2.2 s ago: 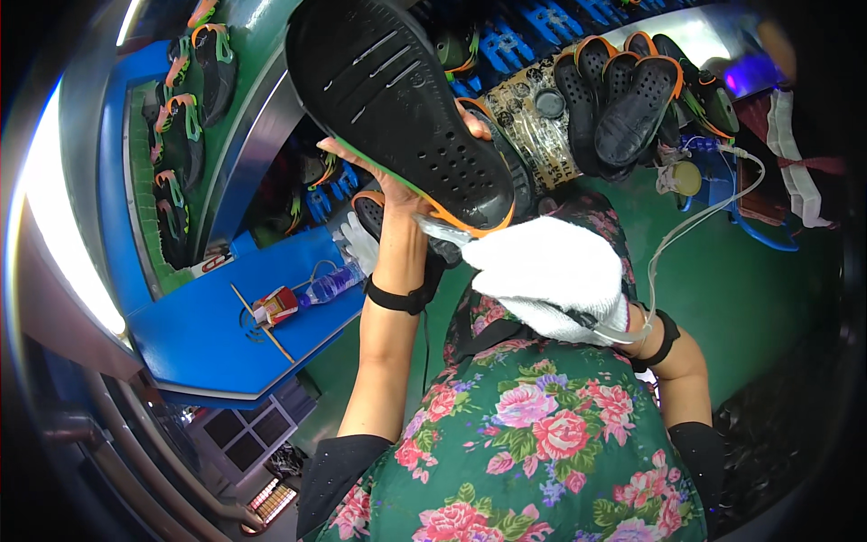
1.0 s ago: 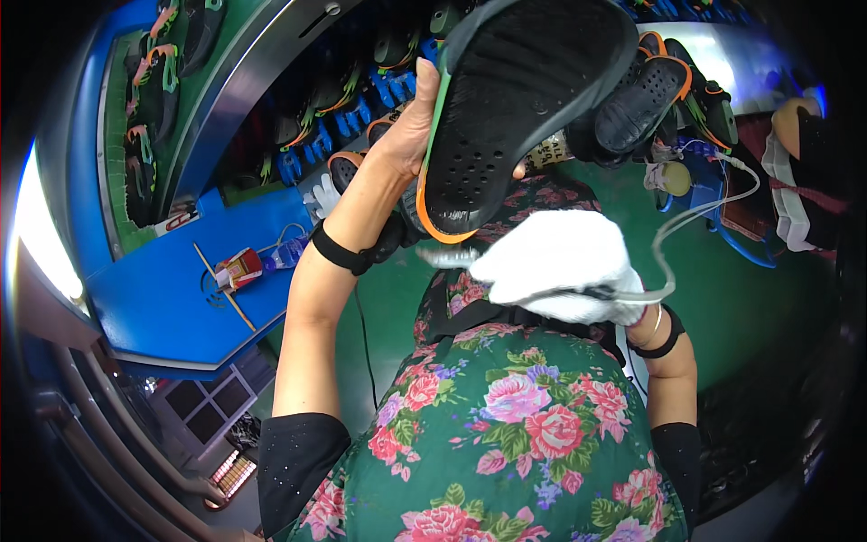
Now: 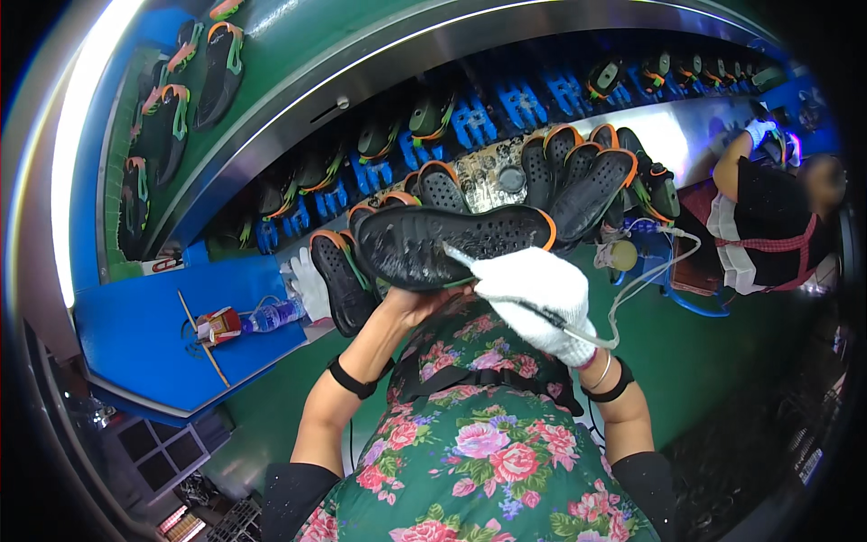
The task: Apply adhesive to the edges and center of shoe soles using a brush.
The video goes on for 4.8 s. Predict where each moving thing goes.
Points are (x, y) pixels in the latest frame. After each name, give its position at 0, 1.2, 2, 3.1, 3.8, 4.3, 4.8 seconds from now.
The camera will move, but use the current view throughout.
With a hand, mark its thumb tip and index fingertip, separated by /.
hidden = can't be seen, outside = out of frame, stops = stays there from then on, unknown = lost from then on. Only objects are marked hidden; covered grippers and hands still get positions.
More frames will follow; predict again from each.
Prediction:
glue brush with feed tube: (504, 285) (494, 270) (483, 268) (478, 312) (485, 317) (529, 267) (509, 263)
black sole with orange and green trim: (451, 245) (473, 217) (430, 174) (464, 184) (476, 174) (437, 191) (245, 57)
left hand: (422, 248)/(453, 243) (425, 237)/(487, 228) (381, 188)/(474, 156) (390, 171)/(489, 163) (418, 163)/(474, 168) (352, 214)/(454, 193) (212, 102)/(272, 57)
right hand: (501, 299)/(489, 285) (493, 281)/(478, 262) (482, 288)/(475, 271) (478, 334)/(459, 325) (484, 330)/(480, 322) (521, 283)/(517, 268) (515, 267)/(502, 247)

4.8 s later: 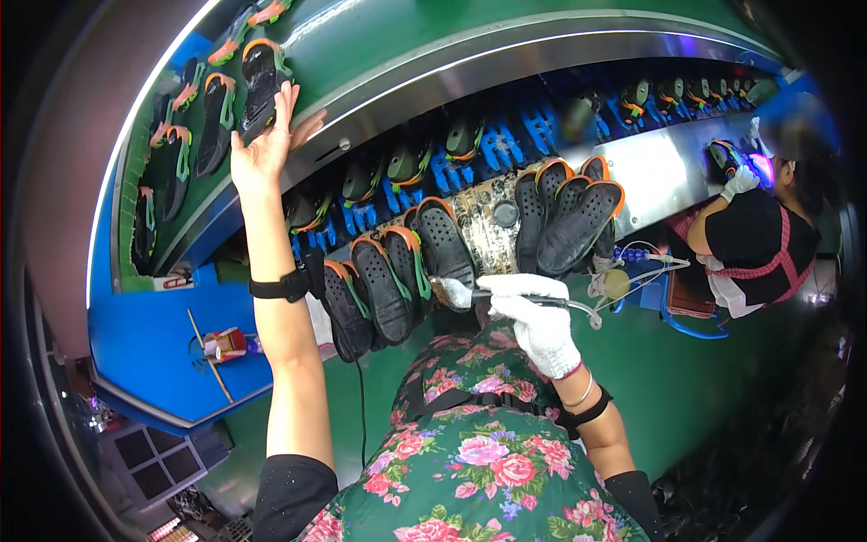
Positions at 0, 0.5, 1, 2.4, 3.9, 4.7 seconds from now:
glue brush with feed tube: (499, 295) (538, 291) (558, 289) (512, 277) (472, 336) (492, 339)
black sole with orange and green trim: hidden outside (392, 38) (486, 294) (452, 270) (442, 263)
left hand: (228, 131)/(284, 92) (444, 6)/outside (328, 70)/(308, 71) (422, 269)/(493, 249) (399, 265)/(454, 245) (362, 254)/(470, 252)
right hand: (503, 299)/(492, 281) (542, 300)/(535, 283) (561, 296)/(560, 287) (499, 289)/(487, 258) (471, 345)/(458, 324) (483, 356)/(478, 339)

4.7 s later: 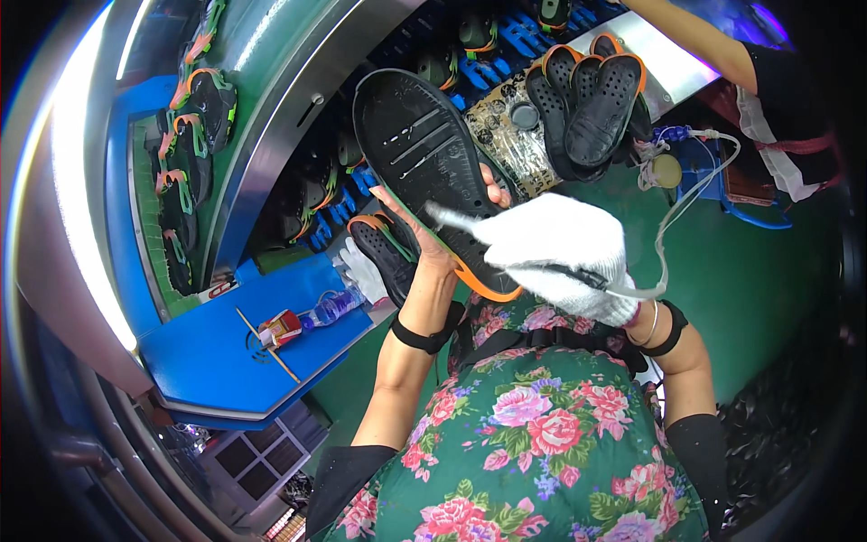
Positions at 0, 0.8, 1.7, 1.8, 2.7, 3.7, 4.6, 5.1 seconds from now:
glue brush with feed tube: (515, 251) (520, 263) (542, 262) (550, 253) (547, 266) (532, 256) (533, 252) (547, 232)
black sole with orange and green trim: (436, 179) (421, 154) (415, 138) (417, 137) (459, 137) (455, 154) (470, 144) (496, 139)
left hand: (359, 199)/(471, 160) (340, 180)/(442, 112) (322, 184)/(444, 111) (322, 181)/(446, 108) (361, 139)/(483, 109) (352, 108)/(490, 107) (385, 91)/(506, 112) (401, 77)/(517, 96)
right hand: (511, 274)/(495, 254) (521, 275)/(506, 262) (536, 271)/(525, 262) (543, 263)/(535, 248) (543, 272)/(531, 263) (529, 280)/(518, 270) (528, 276)/(519, 265) (540, 245)/(534, 229)

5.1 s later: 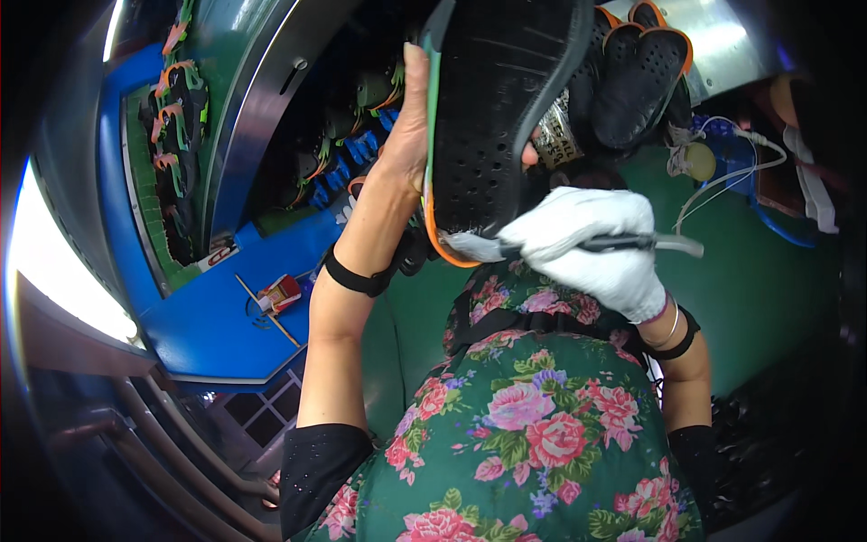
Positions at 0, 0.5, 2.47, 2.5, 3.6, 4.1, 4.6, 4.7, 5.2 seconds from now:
glue brush with feed tube: (542, 247) (564, 234) (514, 209) (515, 211) (517, 242) (520, 209) (504, 212) (494, 196) (474, 197)
black sole with orange and green trim: (494, 122) (522, 116) (462, 149) (460, 147) (386, 127) (504, 164) (480, 155) (486, 153) (479, 160)
left hand: (379, 49)/(525, 70) (485, 37)/(557, 101) (379, 128)/(474, 96) (374, 126)/(469, 88) (366, 130)/(424, 99) (487, 173)/(512, 165) (412, 182)/(495, 137) (418, 163)/(486, 129) (436, 173)/(496, 145)
right hand: (533, 259)/(526, 243) (556, 249)/(563, 253) (507, 216)/(495, 201) (506, 221)/(493, 206) (514, 245)/(499, 229) (512, 218)/(481, 195) (505, 226)/(485, 215) (498, 221)/(472, 207) (489, 224)/(454, 202)

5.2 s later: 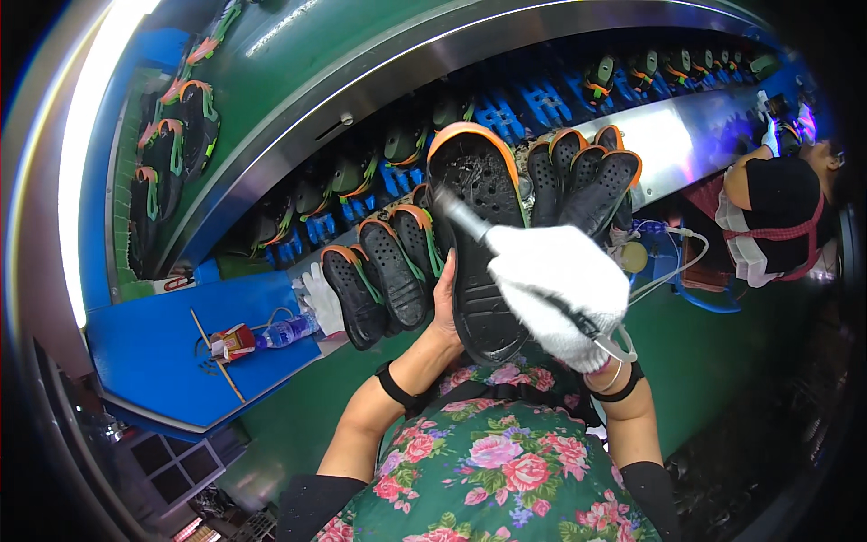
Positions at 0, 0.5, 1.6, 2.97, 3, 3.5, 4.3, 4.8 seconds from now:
glue brush with feed tube: (515, 264) (492, 274) (482, 324) (482, 317) (481, 317) (490, 270) (513, 261) (526, 267)
black sole with orange and green trim: (481, 244) (454, 215) (411, 196) (493, 201) (490, 197) (453, 240) (226, 124) (223, 87)
left hand: (442, 249)/(497, 233) (419, 225)/(492, 201) (370, 208)/(455, 165) (427, 192)/(469, 189) (427, 193)/(466, 190) (399, 244)/(459, 232) (212, 160)/(184, 179) (232, 113)/(177, 109)
right hand: (517, 287)/(505, 265) (481, 292)/(469, 267) (488, 339)/(480, 330) (486, 347)/(468, 339) (486, 336)/(471, 327) (486, 281)/(473, 271) (519, 266)/(511, 246) (527, 271)/(520, 252)

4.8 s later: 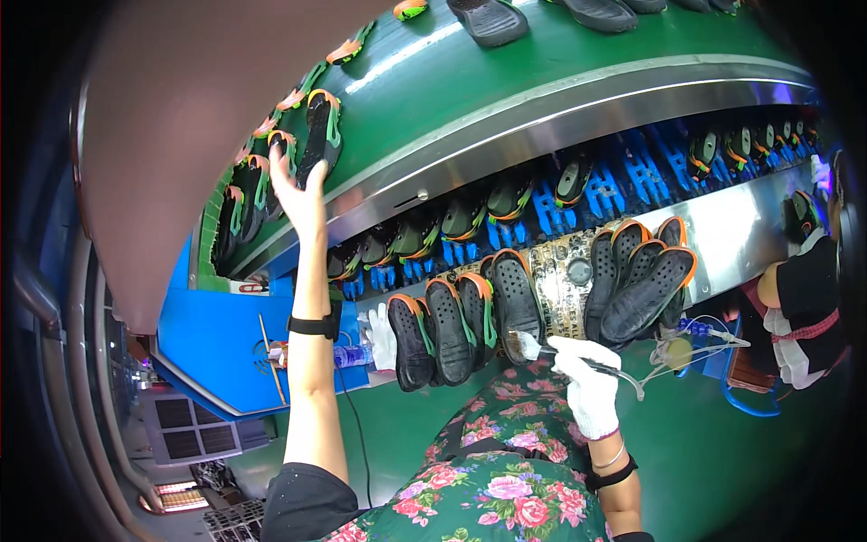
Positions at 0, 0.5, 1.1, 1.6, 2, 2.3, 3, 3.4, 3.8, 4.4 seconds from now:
glue brush with feed tube: (562, 355) (595, 357) (607, 363) (514, 370) (551, 357) (532, 353) (532, 345) (522, 363) (519, 365) (507, 375)
black sole with orange and green trim: (320, 135) (309, 151) stops
black sole with orange and green trim: (488, 19) (489, 12) (415, 152) (482, 371) (516, 374) (506, 344) (503, 357) (504, 341) (499, 337) (487, 323)
left hand: (327, 162)/(276, 145) (526, 60)/(498, 25) (336, 204)/(323, 190) (462, 289)/(473, 297) (476, 330)/(545, 358) (449, 310)/(518, 302) (445, 332)/(499, 316) (448, 321)/(502, 295) (443, 312)/(515, 304) (432, 301)/(511, 299)
right hand: (562, 359)/(560, 340) (591, 363)/(592, 349) (607, 368)/(608, 349) (516, 380)/(512, 362) (546, 368)/(543, 343) (529, 361)/(525, 346) (526, 368)/(518, 346) (517, 382)/(505, 359) (518, 385)/(508, 365) (501, 394)/(489, 374)

